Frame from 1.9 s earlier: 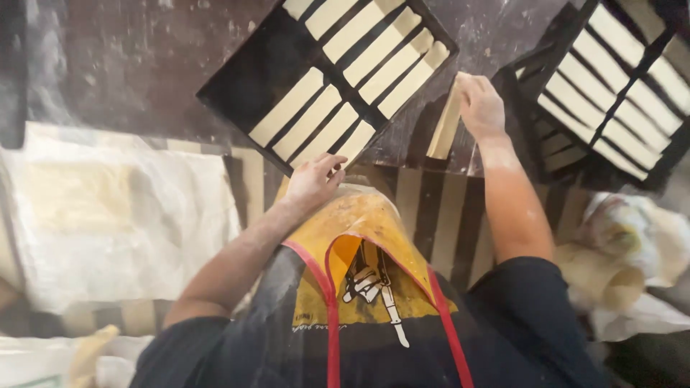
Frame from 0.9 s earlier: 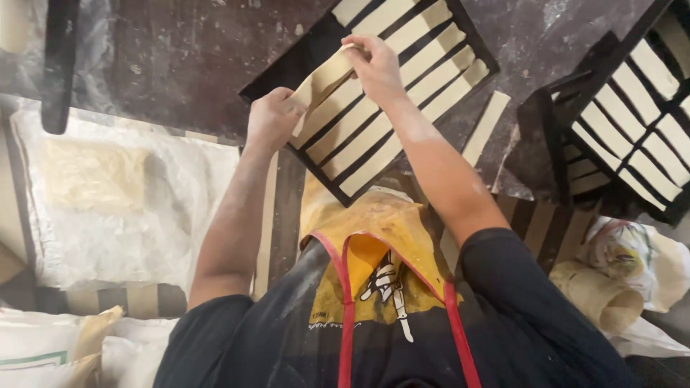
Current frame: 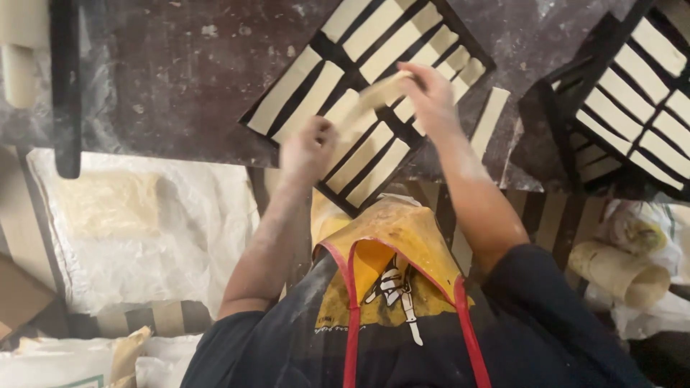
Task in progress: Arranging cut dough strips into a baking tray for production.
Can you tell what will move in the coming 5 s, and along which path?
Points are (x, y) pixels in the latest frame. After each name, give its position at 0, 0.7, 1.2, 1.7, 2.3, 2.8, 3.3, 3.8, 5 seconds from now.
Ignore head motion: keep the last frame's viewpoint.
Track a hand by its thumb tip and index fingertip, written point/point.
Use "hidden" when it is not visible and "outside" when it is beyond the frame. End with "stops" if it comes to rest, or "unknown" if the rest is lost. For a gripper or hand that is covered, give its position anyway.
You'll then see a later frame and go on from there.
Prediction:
black baking tray: (367, 95) (367, 95) (367, 95) (320, 95) (411, 114) outside outside stops
black baking tray: hidden hidden hidden hidden outside outside outside outside (314, 77)
pale dough strip: (372, 99) (443, 115) (443, 115) (443, 115) (443, 115) (443, 115) (443, 115) (443, 115) (474, 107)
pale dough strip: (309, 102) (290, 100) (274, 94) (259, 103) (259, 103) (259, 103) hidden hidden hidden
left hand: (335, 132)/(330, 128) (251, 119)/(235, 89) (260, 122)/(256, 102) (269, 177)/(233, 166) (281, 193)/(275, 170) (456, 120)/(447, 99) (480, 108)/(468, 88) outside (212, 130)/(211, 93)
right hand: (402, 80)/(400, 66) (313, 95)/(305, 85) (298, 80)/(285, 68) (362, 107)/(359, 97) (449, 181)/(446, 172) (493, 201)/(490, 193) (514, 182)/(513, 173) (465, 78)/(481, 68) (489, 89)/(491, 86)

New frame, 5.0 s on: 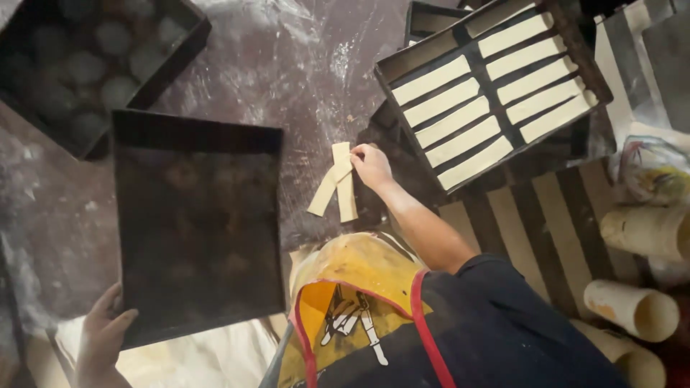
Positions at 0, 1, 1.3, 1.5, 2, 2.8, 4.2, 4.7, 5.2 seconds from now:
black baking tray: (199, 226) (238, 191) stops
pale dough strip: (329, 185) (277, 159) (280, 180) (294, 167) (295, 169) (315, 135) stops
pale dough strip: (346, 189) (346, 189) (348, 174) (352, 178) (347, 180) (282, 159) (296, 131) stops
left hand: (135, 311)/(126, 281) (284, 184)/(286, 168) (282, 193)/(289, 182) (294, 186)/(300, 173) (285, 201)/(283, 179) (282, 182)/(275, 180) (255, 168)/(248, 164) unknown
right hand: (350, 156)/(352, 151) (299, 128)/(294, 117) (346, 140)/(343, 125) (346, 145)/(343, 133) (343, 150)/(344, 146) (294, 131)/(292, 127) outside unknown

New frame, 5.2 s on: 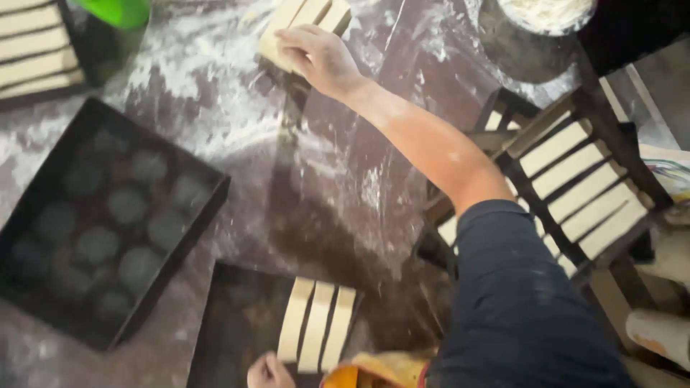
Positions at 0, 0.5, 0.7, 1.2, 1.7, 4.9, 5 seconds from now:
bunch of dough strips: (282, 32) (290, 225) (298, 223) (298, 218) (278, 217) hidden hidden
left hand: (269, 351)/(265, 352) (286, 247)/(280, 227) (296, 249)/(295, 231) (287, 246)/(277, 245) (264, 252)/(257, 253) (269, 256)/(256, 245) (276, 264)/(264, 245)
right hand: (289, 48)/(280, 34) (284, 203)/(277, 187) (300, 196)/(298, 182) (304, 192)/(303, 182) (295, 189)/(295, 180) unknown

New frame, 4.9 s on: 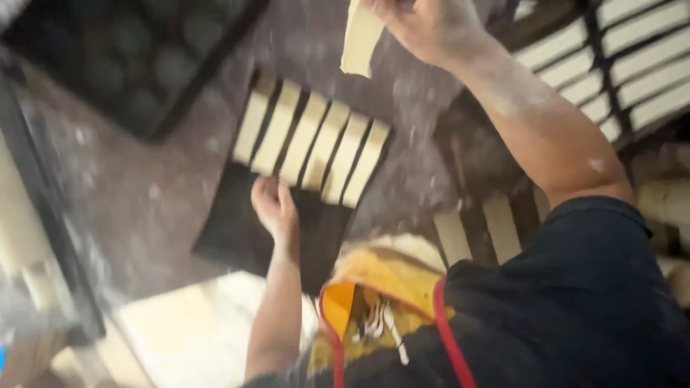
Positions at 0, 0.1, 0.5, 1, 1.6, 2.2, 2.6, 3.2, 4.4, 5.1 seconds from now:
bunch of dough strips: hidden hidden (334, 217) (337, 238) (332, 221) (319, 239) (311, 222) (281, 211) (265, 195) hidden
left hand: (282, 187)/(268, 177) (289, 193)/(276, 176) (322, 238)/(326, 223) (336, 253)/(326, 234) (329, 248)/(316, 229) (326, 255)/(314, 232) (307, 247)/(296, 232) (279, 238)/(275, 227) (257, 227)/(233, 212) (287, 251)/(287, 242)

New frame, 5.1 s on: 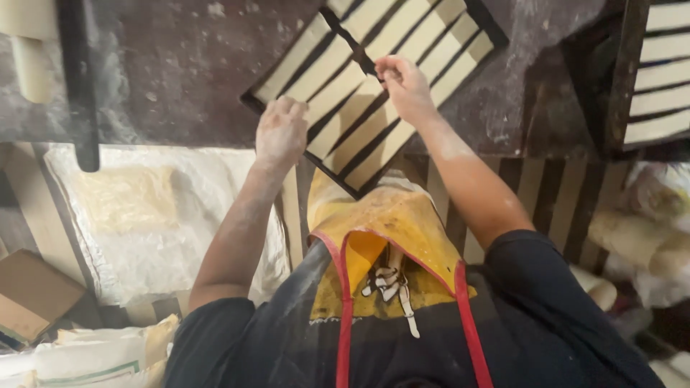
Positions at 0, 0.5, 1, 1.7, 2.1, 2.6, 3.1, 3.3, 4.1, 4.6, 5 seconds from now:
black baking tray: (372, 71) (372, 71) (372, 71) (372, 71) (372, 71) (372, 71) (394, 70) (367, 76) outside outside outside
left hand: (304, 124)/(308, 114) (357, 159)/(360, 156) (349, 148)/(351, 130) (339, 131)/(344, 115) (338, 118)/(341, 103) (328, 107)/(331, 95) (319, 138)/(290, 120) (331, 168)/(308, 158) (450, 76)/(443, 57) (459, 92)/(452, 77) outside
right hand: (385, 73)/(378, 63) (394, 123)/(388, 125) (390, 108)/(380, 106) (383, 95)/(373, 90) (383, 89)/(372, 84) (374, 70)/(362, 57) (417, 95)/(411, 83) (439, 130)/(439, 117) (606, 104)/(590, 106) outside/(686, 103) outside

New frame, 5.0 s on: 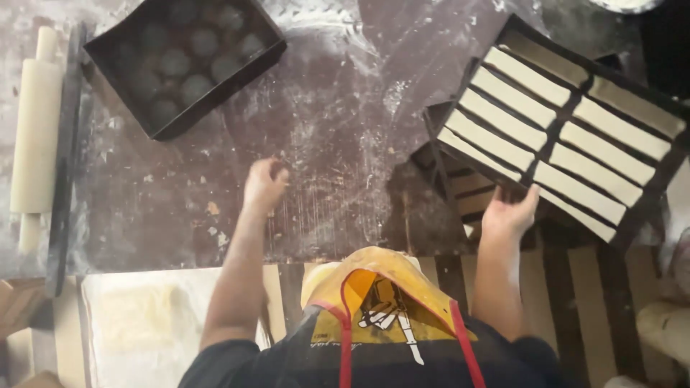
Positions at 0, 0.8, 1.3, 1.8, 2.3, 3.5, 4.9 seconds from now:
black baking tray: (561, 131) (560, 97) stops
black baking tray with round marks: (185, 59) (207, 26) (227, 78) (240, 113) (193, 124) (196, 159) (226, 166)
stack of cut dough strips: outside outside outside outside (343, 149) (303, 153) (303, 153)
bunch of dough strips: hidden hidden hidden hidden hidden (341, 181) (276, 137)
left hand: (285, 172)/(273, 159) (256, 108)/(252, 106) unknown
right hand: (538, 188)/(526, 176) outside unknown

